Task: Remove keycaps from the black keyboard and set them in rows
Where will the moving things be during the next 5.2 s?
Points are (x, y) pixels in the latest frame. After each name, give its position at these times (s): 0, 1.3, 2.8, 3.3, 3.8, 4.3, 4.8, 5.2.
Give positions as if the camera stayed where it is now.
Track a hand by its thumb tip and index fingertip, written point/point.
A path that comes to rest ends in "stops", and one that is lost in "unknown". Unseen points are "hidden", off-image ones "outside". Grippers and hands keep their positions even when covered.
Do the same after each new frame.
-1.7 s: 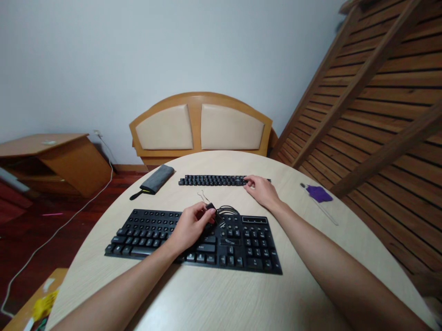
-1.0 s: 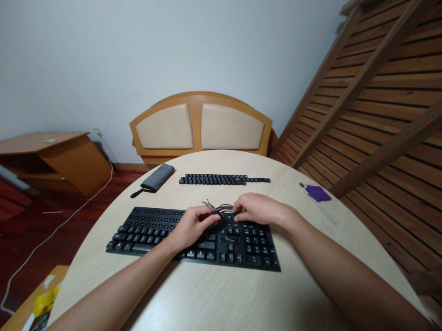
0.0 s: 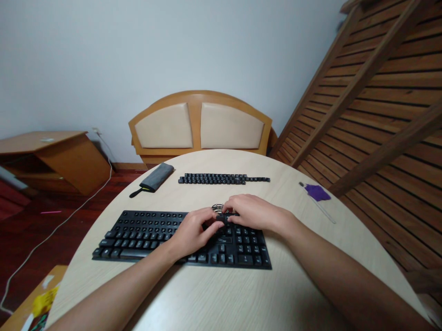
wire keycap puller with black handle: (220, 218) (207, 202) (206, 202) (206, 202) (207, 203) (212, 208) (217, 214) (217, 215)
black keycap: hidden (219, 218) (248, 179) stops
left hand: (222, 223)/(218, 229) (214, 205)/(209, 213) (212, 205)/(207, 213) (212, 205)/(206, 213) (213, 205)/(208, 213) (217, 211)/(216, 220) (222, 219)/(221, 225) (223, 221)/(222, 227)
right hand: (230, 219)/(225, 216) (222, 223)/(217, 217) (251, 182)/(249, 179) (250, 184)/(247, 181) (250, 185)/(247, 181) (239, 206)/(239, 207) (238, 236)/(232, 228) (237, 237)/(232, 229)

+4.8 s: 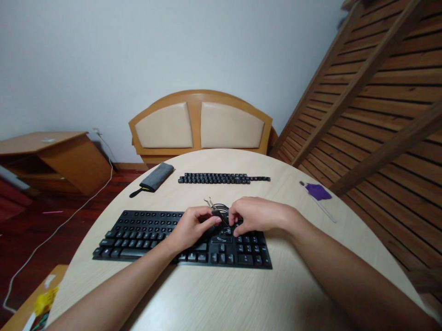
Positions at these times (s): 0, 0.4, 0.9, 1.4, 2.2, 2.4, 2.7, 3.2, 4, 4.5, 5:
wire keycap puller with black handle: (216, 213) (217, 215) (221, 223) (226, 226) (214, 209) (211, 206) stops
black keycap: hidden hidden hidden hidden (226, 226) (224, 221) (222, 217) (219, 217) (252, 179) stops
left hand: (221, 219)/(220, 225) (222, 221)/(222, 226) (226, 232)/(229, 232) (225, 233)/(230, 229) (219, 214)/(216, 221) (217, 211)/(213, 217) (215, 209)/(212, 213) (214, 209)/(211, 213) (216, 210)/(210, 216) stops
right hand: (237, 236)/(232, 228) (237, 236)/(231, 229) (235, 237)/(230, 230) (235, 239)/(230, 230) (233, 230)/(228, 225) (232, 224)/(222, 220) (228, 223)/(216, 207) (220, 222)/(221, 220) (256, 182)/(253, 179) stops

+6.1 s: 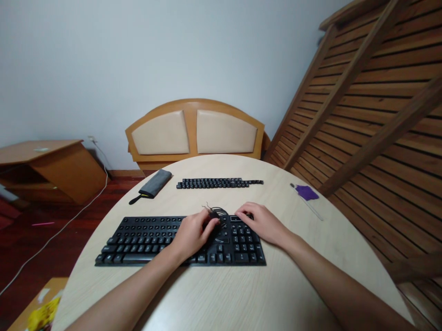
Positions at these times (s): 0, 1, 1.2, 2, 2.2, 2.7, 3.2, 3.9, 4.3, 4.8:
wire keycap puller with black handle: (212, 215) (224, 214) (229, 220) (227, 218) (224, 214) stops
black keycap: hidden hidden hidden hidden hidden hidden (241, 212) (253, 195) (253, 186) (252, 185)
left hand: (217, 221)/(215, 223) (228, 219)/(228, 226) (232, 224)/(231, 232) (229, 221)/(226, 229) stops
right hand: (237, 213)/(235, 217) (237, 222)/(234, 225) (238, 222)/(234, 226) (236, 235)/(232, 230) (235, 234)/(232, 226) (234, 236)/(233, 232) (242, 217)/(240, 214) (255, 198)/(252, 195) (255, 189)/(251, 185) (254, 187)/(250, 183)

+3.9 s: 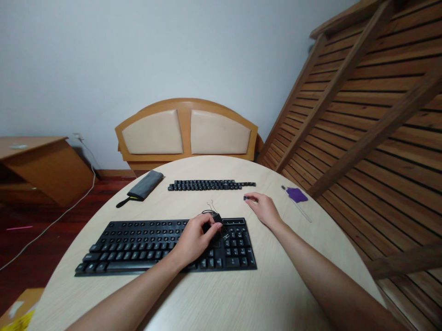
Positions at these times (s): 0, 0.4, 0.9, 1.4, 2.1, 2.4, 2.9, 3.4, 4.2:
wire keycap puller with black handle: (217, 218) (217, 219) (217, 218) (217, 219) (218, 220) (219, 218) (223, 225) (223, 226) (217, 219)
black keycap: (245, 198) (245, 188) stops
right hand: (247, 200)/(244, 197) (247, 191)/(244, 187) (246, 189)/(243, 185) (246, 190)/(243, 184) (239, 224)/(235, 224) (233, 225)/(231, 224) (236, 229)/(229, 225) (233, 239)/(230, 237) (229, 242)/(227, 237)

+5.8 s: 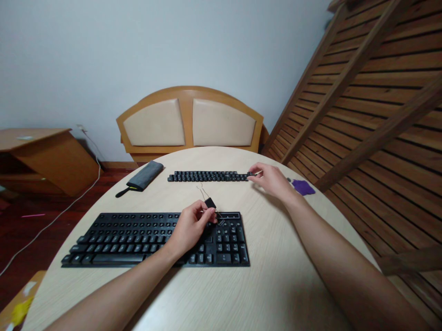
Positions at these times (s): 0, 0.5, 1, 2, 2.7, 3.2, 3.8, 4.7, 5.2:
wire keycap puller with black handle: (210, 203) (210, 204) (211, 204) (218, 213) (225, 218) (222, 211) (227, 222) (209, 202) (205, 200)
left hand: (215, 208)/(211, 217) (215, 208)/(211, 217) (215, 209)/(211, 217) (222, 218)/(221, 227) (227, 223)/(222, 232) (223, 216)/(221, 226) (226, 225)/(222, 232) (215, 206)/(212, 213) (211, 204)/(209, 210)
right hand: (249, 178)/(249, 175) (255, 181)/(253, 178) (254, 181)/(251, 178) (249, 183)/(248, 180) (233, 214)/(231, 214) (231, 215)/(228, 216) (234, 232)/(230, 228) (224, 223)/(220, 212) (219, 215)/(214, 215)

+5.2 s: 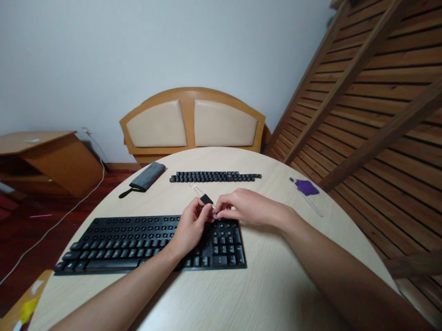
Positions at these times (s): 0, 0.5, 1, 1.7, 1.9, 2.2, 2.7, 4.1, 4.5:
wire keycap puller with black handle: (207, 200) (208, 201) (210, 203) (211, 204) (211, 204) (211, 204) (211, 204) (222, 217) (226, 225)
black keycap: (216, 215) (237, 177) (261, 174) (258, 177) stops
left hand: (213, 204)/(210, 211) (216, 204)/(211, 212) (217, 207)/(213, 216) (217, 208)/(213, 217) (217, 208)/(213, 217) (217, 208)/(214, 217) (217, 208)/(214, 218) (226, 220)/(225, 229) (230, 229)/(236, 227)
right hand: (220, 216)/(215, 215) (238, 180)/(235, 179) (262, 176)/(259, 173) (259, 180)/(256, 178) (259, 180)/(256, 177) (259, 181)/(257, 177) (262, 181)/(260, 174) (241, 231)/(234, 222) (242, 246)/(236, 231)

